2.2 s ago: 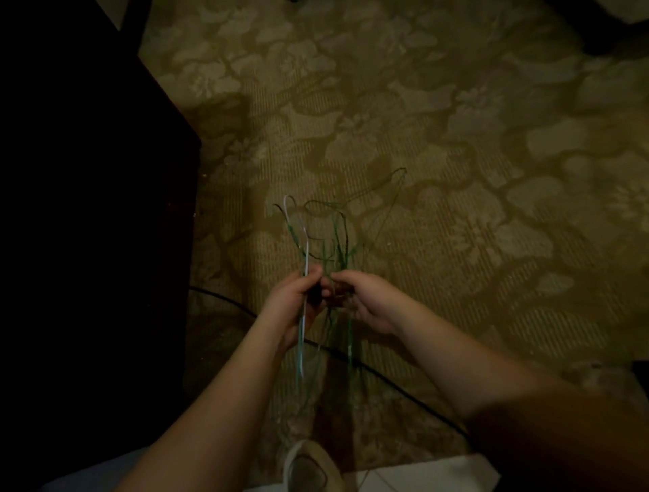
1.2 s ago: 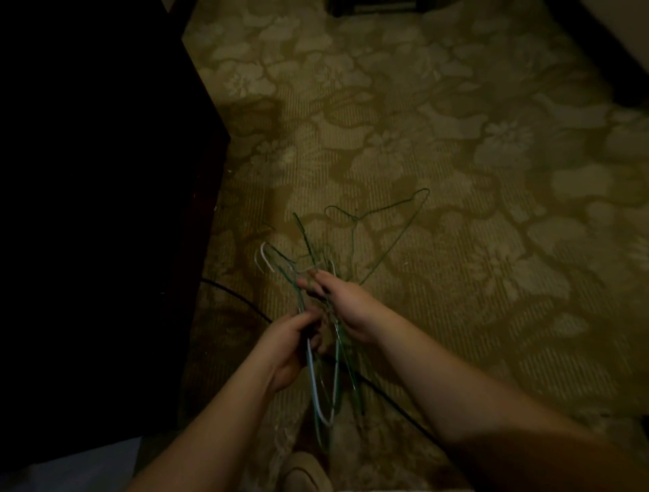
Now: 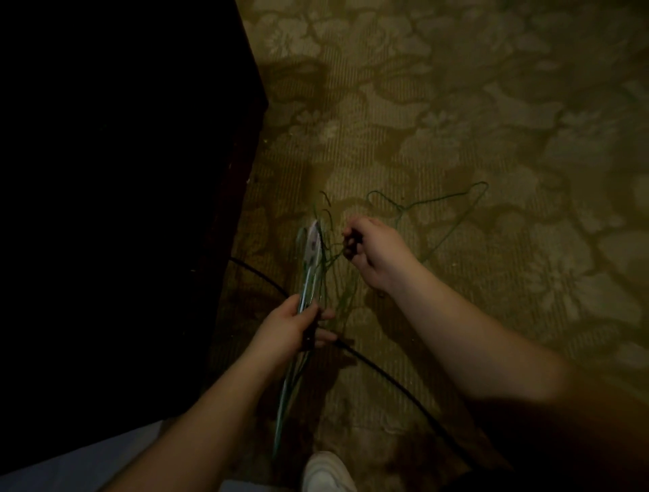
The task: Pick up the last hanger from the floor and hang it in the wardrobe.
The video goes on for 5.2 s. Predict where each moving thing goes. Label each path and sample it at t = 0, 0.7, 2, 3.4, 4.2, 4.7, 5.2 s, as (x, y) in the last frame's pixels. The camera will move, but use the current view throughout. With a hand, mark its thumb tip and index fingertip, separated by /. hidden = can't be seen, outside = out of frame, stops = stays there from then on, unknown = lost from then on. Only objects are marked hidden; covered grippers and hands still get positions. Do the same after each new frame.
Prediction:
bunch of wire hangers: (309, 309) (294, 321) (313, 484) hidden hidden hidden hidden
green wire hanger: (428, 221) (425, 225) (455, 319) hidden hidden hidden hidden
left hand: (314, 301)/(322, 298) (312, 298)/(317, 306) (356, 429)/(350, 449) unknown
right hand: (351, 225)/(347, 227) (374, 301)/(381, 287) (502, 387)/(505, 417) unknown

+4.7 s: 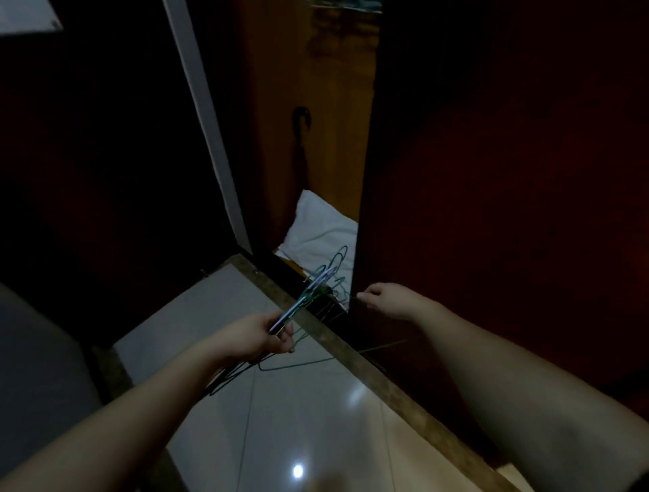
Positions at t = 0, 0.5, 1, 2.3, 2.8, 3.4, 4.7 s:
bunch of wire hangers: (279, 325) (166, 240) (176, 121) (235, 3) (241, 4) (228, 18) (212, 23)
green wire hanger: (340, 330) (282, 228) (269, 119) outside outside hidden hidden
left hand: (279, 352)/(286, 339) (183, 222)/(189, 237) (184, 103)/(192, 107) outside outside outside/(237, 1) (224, 2)/(228, 6)
right hand: (357, 294)/(363, 300) (284, 186)/(289, 204) (281, 86)/(282, 101) outside outside outside outside

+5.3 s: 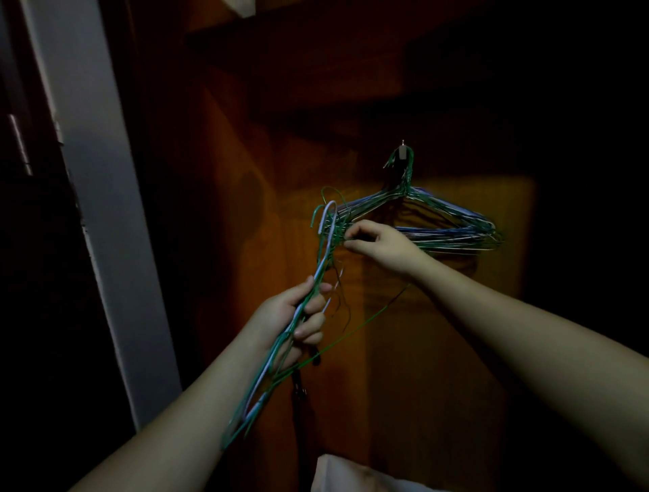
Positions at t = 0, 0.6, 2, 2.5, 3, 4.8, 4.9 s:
bunch of wire hangers: (297, 320) (302, 329) (309, 331) (302, 336) (287, 345) (280, 326) (281, 325)
green wire hanger: (343, 284) (323, 299) (366, 276) (373, 281) (369, 283) (380, 261) (385, 262)
left hand: (317, 281)/(330, 291) (324, 292)/(327, 298) (326, 305)/(337, 311) (320, 301)/(331, 301) (328, 311)/(325, 323) (303, 303)/(306, 309) (303, 302)/(303, 307)
right hand: (345, 243)/(343, 240) (313, 261)/(323, 282) (369, 255)/(362, 252) (360, 250)/(354, 252) (361, 257)/(356, 258) (360, 216)/(355, 223) (362, 224)/(351, 224)

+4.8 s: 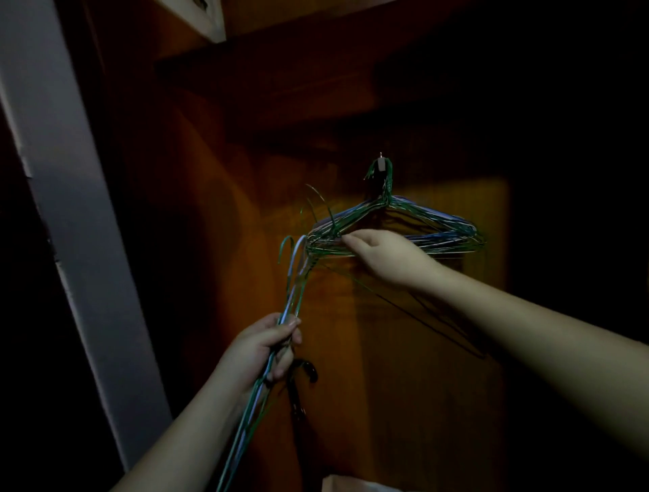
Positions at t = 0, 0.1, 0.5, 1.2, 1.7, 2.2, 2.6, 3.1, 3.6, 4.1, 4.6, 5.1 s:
bunch of wire hangers: (274, 350) (275, 349) (270, 345) (263, 343) (265, 334) (271, 340) (277, 348) (253, 357) (267, 296) (274, 282) (283, 294) (285, 306)
green wire hanger: (370, 274) (374, 274) (369, 290) (360, 313) (369, 304) (366, 311) (365, 291) (407, 272) (419, 222) (388, 225) (392, 229) (396, 228)
left hand: (296, 323)/(300, 329) (296, 323)/(297, 328) (294, 334)/(296, 344) (293, 342)/(300, 354) (290, 343)/(295, 356) (291, 348)/(292, 356) (295, 349)/(295, 352) (265, 327)/(274, 336) (276, 261)/(282, 267) (287, 253)/(292, 255) (296, 265)/(300, 268) (298, 270)/(305, 274)
right hand: (346, 231)/(341, 238) (349, 239)/(338, 239) (350, 264)/(347, 273) (342, 275)/(346, 293) (357, 266)/(357, 280) (351, 265)/(355, 278) (355, 259)/(363, 270) (408, 224)/(408, 236) (425, 175)/(426, 184) (393, 177)/(395, 184) (390, 194)/(393, 201) (388, 188)/(397, 184)

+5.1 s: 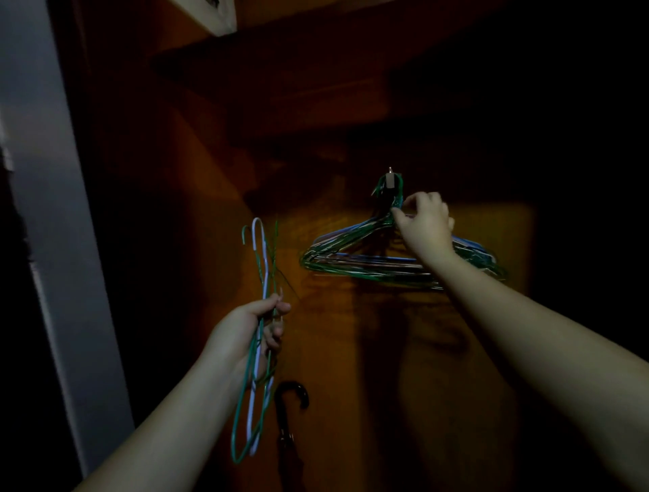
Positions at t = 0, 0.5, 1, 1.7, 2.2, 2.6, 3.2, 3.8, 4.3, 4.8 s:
bunch of wire hangers: (261, 340) (234, 399) (240, 425) (299, 420) (280, 471) (265, 491) outside outside outside outside
green wire hanger: hidden (270, 354) (281, 373) (354, 374) (323, 423) (301, 441) (318, 442) (332, 459) (311, 469) (359, 418)
left hand: (281, 298)/(287, 304) (260, 344)/(266, 348) (266, 361)/(276, 365) (310, 362)/(319, 371) (305, 414)/(316, 418) (291, 432)/(300, 438) (291, 434)/(300, 440) outside outside (253, 477)/outside
right hand: (394, 208)/(404, 205) (260, 296)/(265, 318) (274, 334)/(274, 343) (352, 316)/(350, 320) (320, 371)/(319, 374) (296, 383)/(295, 390) (309, 379)/(308, 384) (329, 384)/(316, 387) (319, 418)/(316, 403) (359, 361)/(356, 384)

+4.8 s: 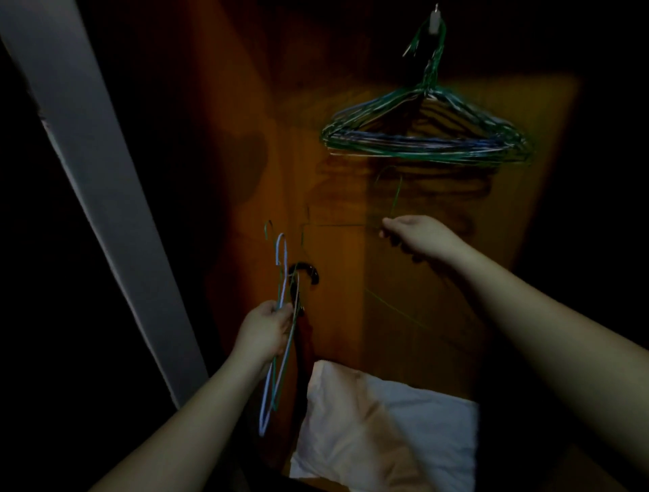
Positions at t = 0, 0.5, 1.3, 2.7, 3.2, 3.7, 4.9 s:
bunch of wire hangers: (279, 330) (306, 243) (315, 195) (288, 228) (303, 253) (305, 274) (316, 185)
green wire hanger: (380, 264) (448, 190) (436, 114) hidden hidden hidden hidden
green wire hanger: hidden hidden hidden hidden (324, 211) (341, 231) (455, 109)
left hand: (289, 304)/(290, 315) (313, 217)/(318, 223) (323, 162)/(330, 165) (302, 193)/(308, 199) (324, 219)/(327, 224) (319, 237)/(326, 244) (325, 151)/(334, 156)
right hand: (385, 217)/(379, 238) (455, 121)/(451, 144) (453, 39)/(446, 55) (365, 121)/(373, 130) (322, 154)/(326, 176) (361, 176)/(354, 193) (488, 30)/(479, 48)

